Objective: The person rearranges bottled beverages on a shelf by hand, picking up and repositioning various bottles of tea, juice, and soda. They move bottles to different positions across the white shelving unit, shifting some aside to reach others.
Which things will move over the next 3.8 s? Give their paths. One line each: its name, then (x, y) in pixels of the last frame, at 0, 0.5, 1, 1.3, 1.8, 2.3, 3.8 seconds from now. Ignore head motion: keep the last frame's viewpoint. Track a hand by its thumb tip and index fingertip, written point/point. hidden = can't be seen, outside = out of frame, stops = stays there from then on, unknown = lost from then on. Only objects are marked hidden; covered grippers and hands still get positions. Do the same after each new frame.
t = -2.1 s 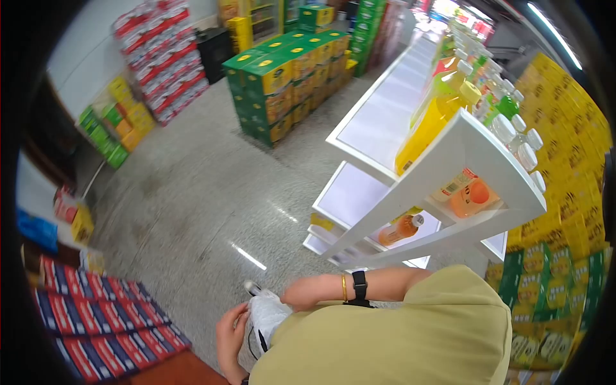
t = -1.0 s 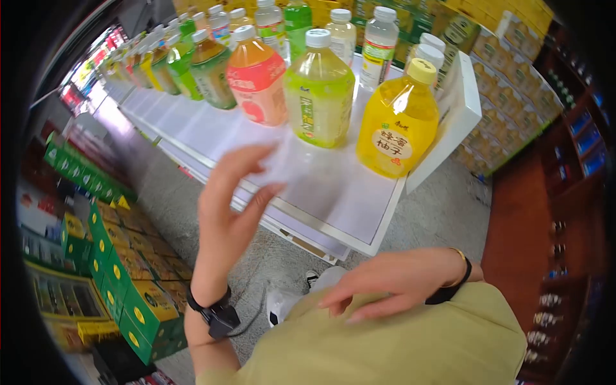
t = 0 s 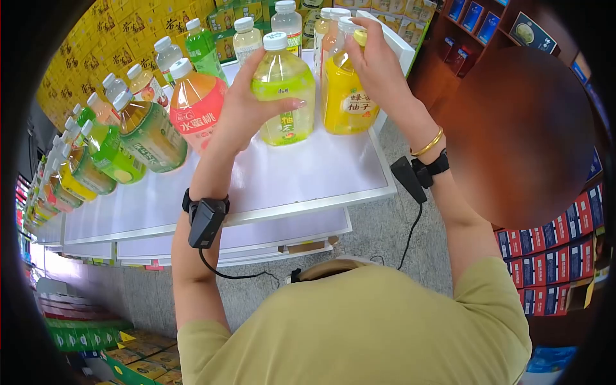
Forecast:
pink peach drink bottle: (199, 109) (199, 109) (199, 109) (206, 112) stops
left hand: (300, 105)/(267, 56) (299, 106)/(268, 55) (205, 120)/(151, 87) (209, 121)/(178, 83) (217, 122)/(184, 83) (169, 139)/(118, 118) (132, 148)/(87, 142)
right hand: (345, 39)/(359, 23) (343, 42)/(356, 26) (302, 177)/(297, 155) (290, 182)/(284, 169) stops

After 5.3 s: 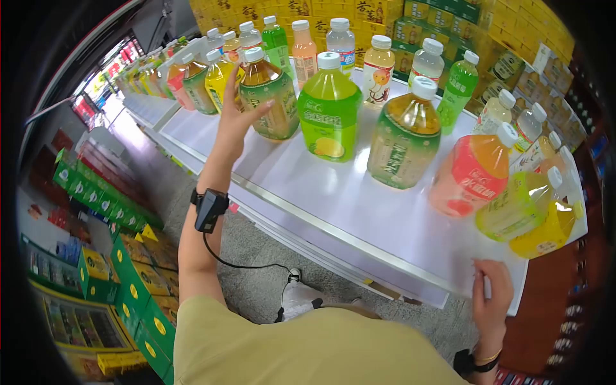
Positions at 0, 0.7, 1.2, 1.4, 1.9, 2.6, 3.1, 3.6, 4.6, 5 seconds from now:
bright green kumquat lemon bottle: (329, 113) (326, 113) (324, 111) (255, 97) (255, 97) (255, 97) (255, 97) (255, 97) (255, 97) (319, 109)
yellow pear drink bottle: (221, 84) (221, 84) (221, 84) (221, 84) (225, 90) (230, 92) stops
left hand: (273, 105)/(238, 67) (258, 109)/(270, 60) (264, 109)/(271, 61) (211, 96)/(191, 63) (209, 90)/(187, 66) (209, 92)/(187, 67) (175, 84)/(153, 76) (187, 85)/(170, 71) (208, 97)/(186, 73) (205, 98)/(182, 76)
right hand: (480, 277)/(479, 263) (305, 72)/(339, 66) (314, 74)/(352, 68) (262, 74)/(266, 37) (201, 79)/(222, 44) (206, 82)/(227, 47) (188, 99)/(188, 54) (252, 107)/(265, 62) (249, 102)/(272, 57) (305, 91)/(356, 64)

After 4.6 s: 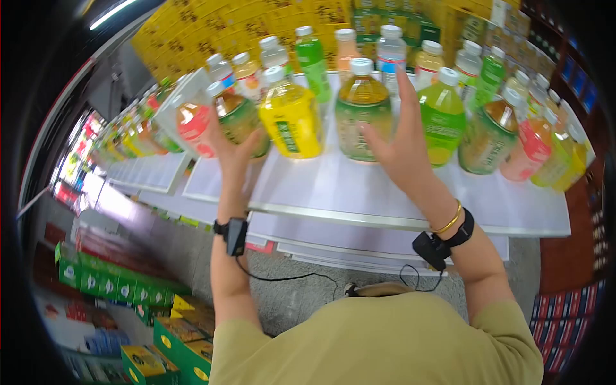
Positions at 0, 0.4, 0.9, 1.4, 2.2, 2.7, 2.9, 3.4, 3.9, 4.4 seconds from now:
pale green jasmine pomelo tea bottle: (552, 160) (552, 160) (552, 160) (552, 160) (552, 160) (552, 160) (552, 160) (556, 159) (552, 166) (542, 181)
left hand: (256, 133)/(213, 107) (250, 135)/(211, 112) (237, 147)/(207, 140) (231, 151)/(209, 143) (232, 152)/(211, 143) (229, 152)/(210, 143) (231, 152)/(212, 144) (231, 152)/(214, 143) (239, 158)/(222, 147) (244, 157)/(231, 145)
right hand: (364, 124)/(401, 72) (430, 107)/(457, 77) (423, 112)/(454, 81) (492, 107)/(496, 99) (538, 113)/(549, 106) (537, 113)/(550, 109) (568, 121)/(584, 122) (566, 129)/(568, 129) (570, 153)/(582, 145) (385, 232)/(374, 231)

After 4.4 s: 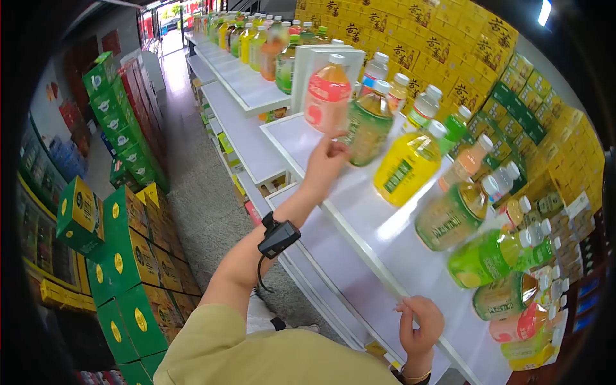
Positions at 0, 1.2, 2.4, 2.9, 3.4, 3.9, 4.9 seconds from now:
left hand: (349, 156)/(346, 136) (217, 64)/(227, 53) (277, 38)/(284, 41) (278, 38)/(286, 43) (275, 37)/(286, 39) (256, 34)/(264, 23) (245, 26)/(250, 17)
right hand: (408, 306)/(406, 301) (247, 60)/(243, 48) (292, 41)/(308, 44) (292, 42)/(306, 45) (293, 43)/(313, 44) (235, 73)/(242, 63) (237, 78)/(243, 74)

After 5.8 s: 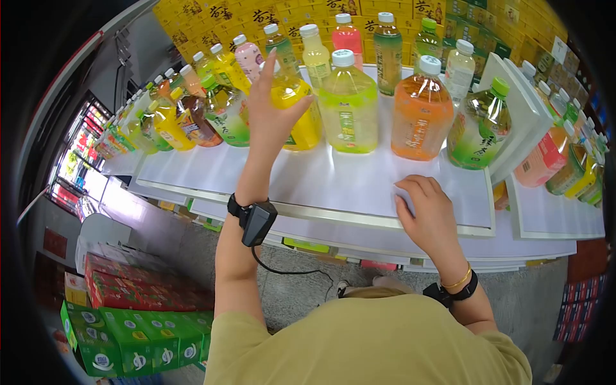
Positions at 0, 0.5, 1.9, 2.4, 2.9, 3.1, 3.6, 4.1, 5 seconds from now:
left hand: (310, 100)/(274, 53) (243, 100)/(200, 77) (205, 108)/(169, 95) (211, 115)/(175, 98) (212, 114)/(174, 98) (209, 118)/(172, 100) (177, 124)/(150, 116) (182, 129)/(153, 112) (154, 131)/(129, 125)
right hand: (401, 200)/(403, 187) (402, 200)/(404, 187) (403, 198)/(404, 186) (406, 195)/(405, 184) (406, 193)/(405, 184) (407, 196)/(405, 184) (379, 204)/(376, 192) (211, 183)/(207, 176) (207, 179)/(208, 150)

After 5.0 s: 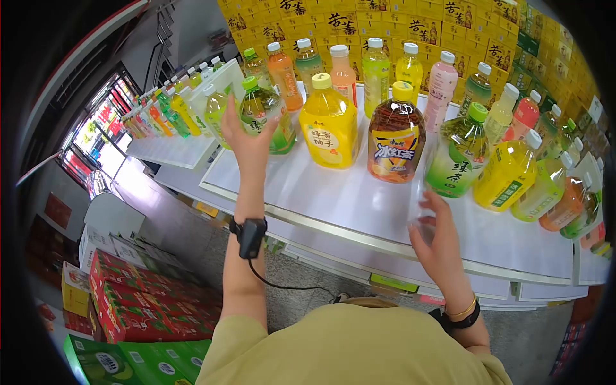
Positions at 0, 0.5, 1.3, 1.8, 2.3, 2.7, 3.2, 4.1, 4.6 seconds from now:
left hand: (279, 121)/(231, 96) (287, 128)/(247, 94) (290, 128)/(249, 94) (341, 152)/(300, 103) (348, 149)/(310, 96) (342, 147)/(304, 97) (352, 157)/(336, 118) (365, 188)/(358, 149) (366, 187)/(357, 149)
right hand: (413, 229)/(428, 192) (387, 199)/(424, 157) (384, 202)/(421, 155) (382, 203)/(419, 156) (381, 205)/(419, 157) (379, 206)/(415, 155) (456, 194)/(496, 168) (475, 203)/(514, 182) (486, 191)/(531, 183)

